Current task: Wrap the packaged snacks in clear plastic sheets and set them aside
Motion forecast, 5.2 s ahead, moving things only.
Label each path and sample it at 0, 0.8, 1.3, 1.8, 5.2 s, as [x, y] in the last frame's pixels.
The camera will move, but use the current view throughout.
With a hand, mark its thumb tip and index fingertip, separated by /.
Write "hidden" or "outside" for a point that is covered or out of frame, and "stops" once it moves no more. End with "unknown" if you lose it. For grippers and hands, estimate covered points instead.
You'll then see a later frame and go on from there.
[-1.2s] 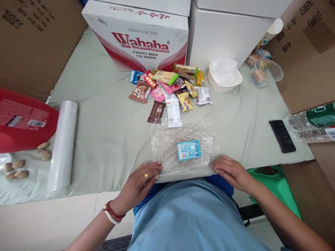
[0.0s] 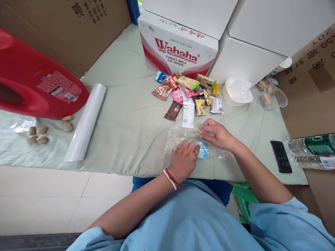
light blue snack packet: [198, 149] [196, 147] [197, 147] [195, 149] [273, 95]
clear plastic sheet: [194, 144] [193, 148] [200, 147] [201, 149] [273, 95]
left hand: [195, 153]/[199, 147] [164, 130]/[167, 131] [192, 150]/[189, 149] [198, 161]/[203, 149] unknown
right hand: [200, 136]/[201, 137] [199, 159]/[186, 154] [195, 167]/[189, 158] [216, 143]/[217, 136] [285, 88]/[282, 91]

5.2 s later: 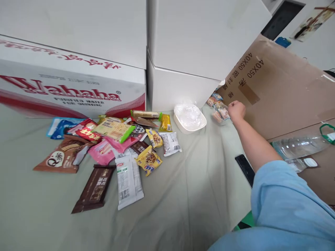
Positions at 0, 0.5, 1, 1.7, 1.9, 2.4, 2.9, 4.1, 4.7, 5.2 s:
clear plastic sheet: hidden hidden [198, 120] [133, 216] [134, 215] [143, 213] [137, 216] [124, 235] [136, 220] [137, 227]
right hand: [230, 104]/[229, 107] [192, 119]/[191, 117] [199, 126]/[208, 125] [139, 219]/[149, 198] [147, 213]/[158, 196] [158, 199]/[163, 183] [138, 232]/[152, 206] [144, 211]/[149, 197] [173, 205]/[177, 194] [163, 199]/[167, 181]

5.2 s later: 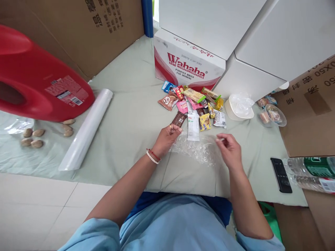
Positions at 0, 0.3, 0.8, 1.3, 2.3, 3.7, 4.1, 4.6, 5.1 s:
clear plastic sheet: [195, 147] [189, 145] [193, 146] [203, 157] [194, 166] [188, 166] stops
green-edged cracker packet: [194, 95] [194, 95] [194, 95] [194, 95] [194, 95] [193, 95] [199, 111] [193, 121] [193, 121]
left hand: [185, 128]/[179, 132] [181, 125]/[180, 131] [175, 126]/[173, 125] [171, 127]/[169, 126] [183, 158]/[183, 149] [179, 149]/[178, 136] stops
right hand: [215, 140]/[216, 135] [195, 135]/[194, 133] [213, 146]/[207, 144] [199, 185]/[193, 181] [226, 173]/[223, 164] [194, 101]/[200, 91] [201, 116]/[200, 112] [177, 93]/[172, 89] [171, 90]/[171, 86]

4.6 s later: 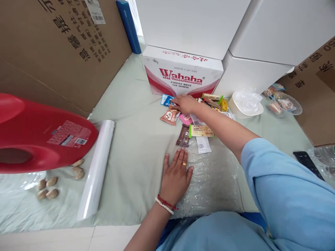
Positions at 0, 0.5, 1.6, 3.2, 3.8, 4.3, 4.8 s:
dark blue snack packet: [170, 101] [167, 101] [221, 112] [212, 121] stops
light blue snack packet: [165, 100] [164, 101] [217, 100] [219, 188] [210, 186] [204, 197] [219, 197]
golden yellow snack packet: [224, 105] [224, 105] hidden [205, 172] [199, 182] [199, 177] [202, 178]
left hand: [191, 167]/[187, 152] [191, 167]/[188, 152] [190, 167]/[189, 152] [190, 169]/[186, 154] [188, 175]/[186, 160] [184, 176]/[182, 162] [176, 182]/[177, 165]
right hand: [177, 106]/[172, 102] [170, 102]/[169, 98] [219, 106]/[221, 99] [218, 185]/[215, 186] [213, 189]/[204, 180] [206, 195]/[202, 179] [216, 197]/[212, 192]

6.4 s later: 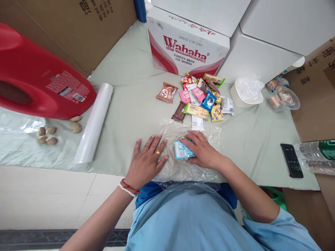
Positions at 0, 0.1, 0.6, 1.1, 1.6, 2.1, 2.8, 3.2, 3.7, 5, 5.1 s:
clear plastic sheet: [187, 153] [187, 153] [187, 153] [187, 153] [187, 153] [187, 153] [187, 153] [187, 153] [186, 154] [192, 145] [192, 146]
golden yellow snack packet: [179, 144] [178, 145] [176, 148] [183, 144] [183, 144] [183, 146] [180, 147] [189, 150] stops
right hand: [190, 158]/[179, 140] [189, 161]/[179, 141] [187, 156]/[181, 138] [192, 153]/[184, 141] [191, 163]/[185, 144] [194, 156]/[186, 141] [184, 163]/[183, 142] [206, 201]/[200, 174] [216, 179]/[208, 175] [212, 157]/[207, 152] [203, 162]/[196, 154]

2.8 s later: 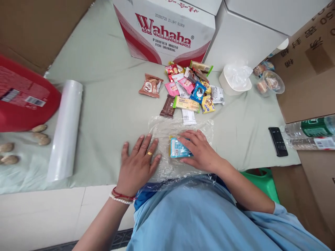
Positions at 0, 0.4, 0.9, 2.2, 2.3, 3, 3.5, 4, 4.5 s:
clear plastic sheet: [181, 150] [181, 150] [181, 152] [185, 143] [186, 143] [181, 138] stops
golden yellow snack packet: [172, 145] [182, 147] [182, 147] [182, 147] [182, 148] [170, 145] hidden hidden hidden
left hand: [157, 156]/[158, 139] [153, 160]/[151, 144] [143, 180]/[156, 166] [153, 146]/[153, 149] [153, 145]/[153, 149] [154, 137]/[151, 128] [181, 152]/[187, 146] [182, 150]/[186, 143] [182, 150]/[186, 143]
right hand: [179, 161]/[175, 139] [205, 195]/[196, 170] [212, 171]/[204, 169] [206, 153]/[200, 148] [197, 158]/[190, 152] [183, 136]/[180, 136] [180, 137]/[178, 136] [180, 125]/[177, 117] [179, 125]/[179, 127]

